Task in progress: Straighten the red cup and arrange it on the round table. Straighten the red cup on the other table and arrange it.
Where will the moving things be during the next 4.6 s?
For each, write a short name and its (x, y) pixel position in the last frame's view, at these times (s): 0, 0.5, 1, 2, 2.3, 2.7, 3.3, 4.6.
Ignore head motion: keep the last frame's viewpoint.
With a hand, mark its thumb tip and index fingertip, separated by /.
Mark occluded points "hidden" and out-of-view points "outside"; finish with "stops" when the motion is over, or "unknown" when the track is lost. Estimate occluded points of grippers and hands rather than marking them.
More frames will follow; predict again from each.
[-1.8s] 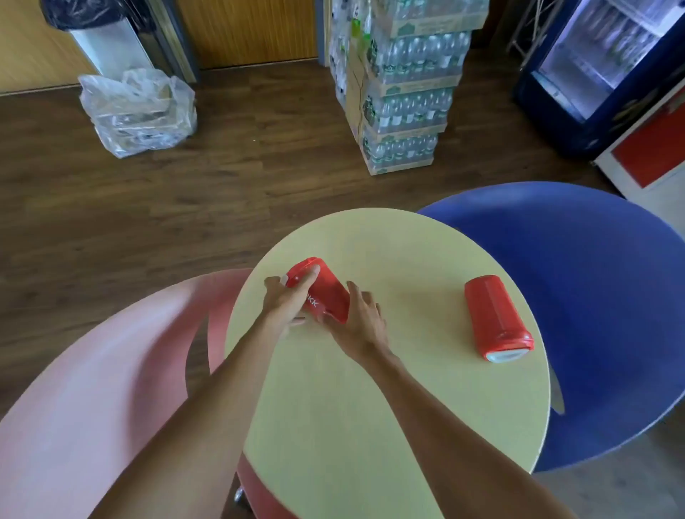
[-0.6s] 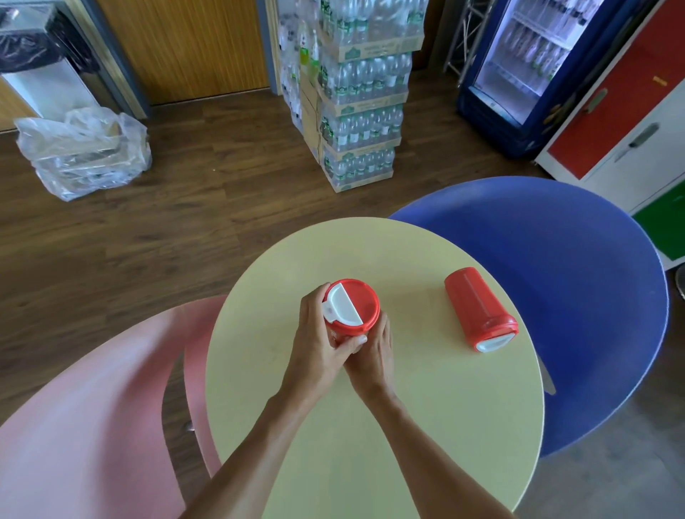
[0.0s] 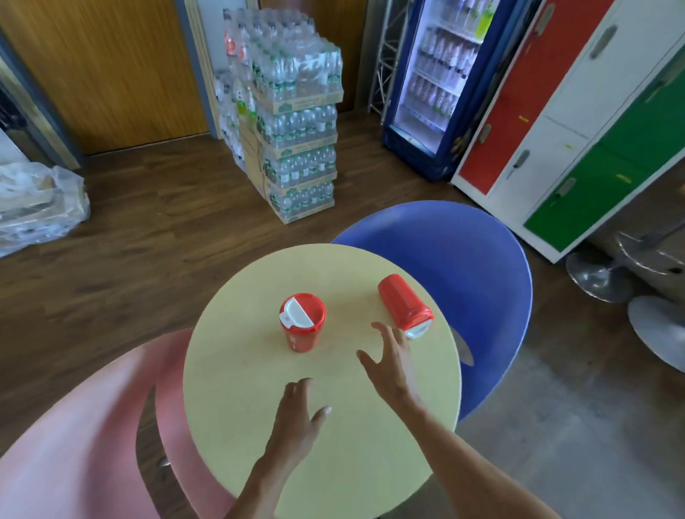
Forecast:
red cup with white flip lid: (405, 305) (405, 305) (411, 298) (375, 291) (375, 292) (356, 295) (348, 305) hidden
left hand: (329, 408)/(316, 383) (386, 358)/(368, 340) (400, 335)/(379, 311) (385, 312)/(359, 295) (355, 354)/(338, 358) (336, 334)/(299, 313) (335, 341)/(296, 322) outside
right hand: (358, 355)/(372, 326) (399, 322)/(398, 298) (405, 325)/(405, 282) (378, 311)/(373, 256) (381, 324)/(377, 280) (360, 319)/(358, 284) (351, 331)/(352, 292) outside

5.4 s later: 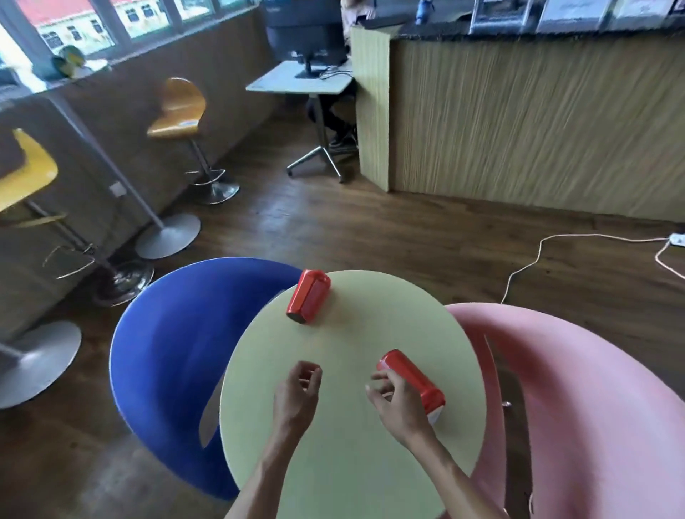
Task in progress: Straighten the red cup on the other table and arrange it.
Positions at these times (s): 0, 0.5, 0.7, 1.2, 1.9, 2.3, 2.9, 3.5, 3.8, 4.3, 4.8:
red cup with white flip lid: (308, 296) (312, 295) (314, 294) (317, 317) (310, 334) (315, 333) (316, 334) stops
red cup with white flip lid: (413, 385) (413, 385) (413, 385) (413, 385) (413, 385) (413, 385) (405, 387) (376, 360) (362, 351) (362, 346) (365, 345)
left hand: (319, 372)/(322, 373) (305, 286)/(292, 283) (313, 285)/(308, 289) (321, 333)/(303, 315) (325, 355)/(297, 324) (333, 356)/(304, 325) (365, 408)/(362, 372) (369, 384)/(354, 353) (353, 389)/(344, 369) (333, 356)/(314, 326) (335, 360)/(313, 327)
right hand: (367, 390)/(371, 381) (330, 324)/(338, 321) (327, 313)/(336, 311) (298, 302)/(331, 301) (309, 355)/(323, 316) (323, 354)/(334, 317) (389, 390)/(412, 352) (351, 369)/(372, 316) (343, 369)/(361, 322) (340, 362)/(364, 317) (344, 361)/(367, 311)

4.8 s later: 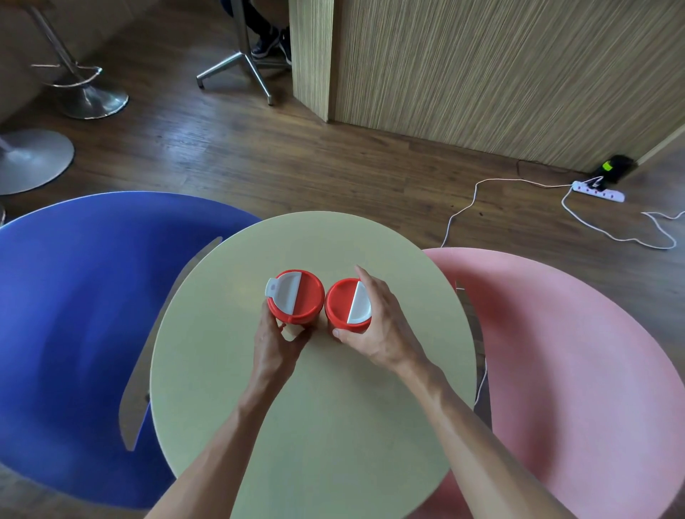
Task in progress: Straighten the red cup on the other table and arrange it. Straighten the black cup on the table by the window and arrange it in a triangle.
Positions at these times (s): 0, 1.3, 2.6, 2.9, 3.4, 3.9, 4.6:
left hand: (315, 329)/(282, 289) (304, 396)/(261, 363) outside outside outside (577, 92)/(567, 96) outside/(366, 4)
right hand: (334, 333)/(359, 266) (358, 380)/(402, 318) outside outside outside (596, 91)/(587, 88) (378, 8)/(370, 8)

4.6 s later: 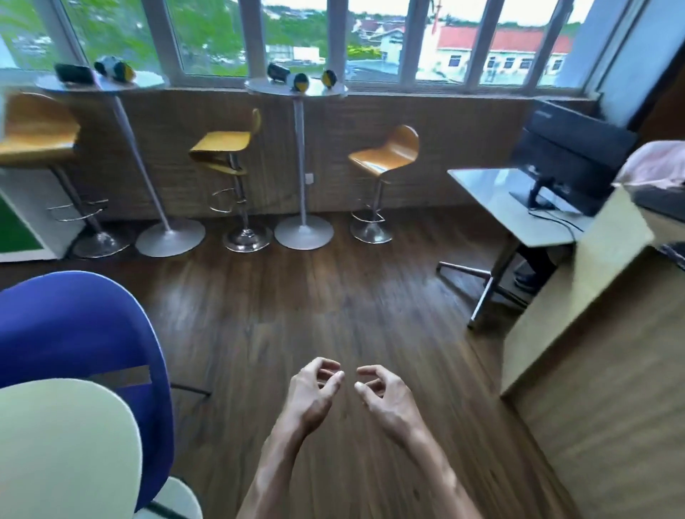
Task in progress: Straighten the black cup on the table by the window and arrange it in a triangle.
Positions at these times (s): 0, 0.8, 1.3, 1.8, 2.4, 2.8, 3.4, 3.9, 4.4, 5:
left hand: (343, 373)/(343, 371) (317, 150)/(316, 150) (293, 94)/(292, 88) (288, 81)/(289, 68) (300, 78)/(299, 69) (298, 73)/(297, 67) (286, 80)/(285, 77) (268, 66)/(263, 70) (274, 60)/(271, 70) (282, 58)/(274, 52)
right hand: (356, 388)/(354, 377) (324, 158)/(323, 156) (304, 96)/(306, 91) (292, 77)/(302, 66) (292, 63)/(302, 55) (287, 54)/(301, 56) (281, 53)/(284, 48) (271, 70)/(278, 60) (278, 75)/(281, 62) (275, 71)/(285, 64)

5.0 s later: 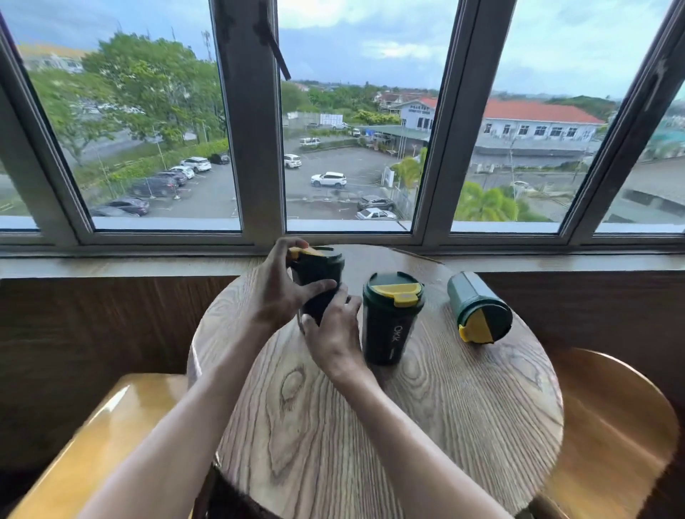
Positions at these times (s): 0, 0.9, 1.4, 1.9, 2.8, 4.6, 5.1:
black cup with yellow flip lid: (317, 282) (324, 309) (330, 300) (327, 300) (327, 300) (348, 284) (350, 281)
black cup with yellow flip lid: (477, 307) (477, 307) (477, 307) (477, 307) (483, 287) (410, 284) (404, 282)
left hand: (336, 284)/(307, 251) (342, 322)/(316, 275) (347, 310)/(315, 256) (403, 395)/(400, 390) (461, 330)/(447, 285) (363, 318)/(346, 278) (356, 311)/(347, 276)
right hand: (306, 316)/(342, 281) (313, 351)/(355, 312) (354, 363)/(357, 357) (453, 348)/(474, 345) (483, 299)/(525, 244) (412, 312)/(414, 281) (405, 309)/(407, 277)

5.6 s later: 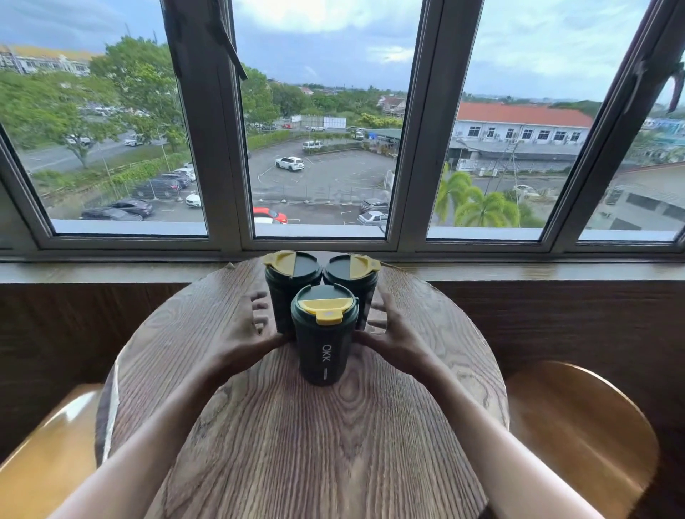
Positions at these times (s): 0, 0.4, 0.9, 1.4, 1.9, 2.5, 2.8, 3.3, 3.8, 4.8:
black cup with yellow flip lid: (323, 335) (323, 335) (323, 335) (324, 335) (318, 325) stops
left hand: (291, 337)/(270, 300) (298, 327)/(279, 283) (299, 313)/(286, 275) (304, 376)/(296, 323) (315, 350)/(307, 317) (288, 352)/(285, 326) (292, 329)/(272, 285) (290, 320)/(280, 280) (290, 321)/(279, 280) (306, 366)/(298, 335)
right hand: (347, 337)/(369, 289) (343, 336)/(361, 290) (346, 322)/(360, 282) (344, 376)/(346, 328) (313, 366)/(329, 318) (330, 354)/(344, 321) (346, 326)/(370, 280) (344, 325)/(363, 276) (345, 326)/(365, 277) (335, 367)/(350, 330)

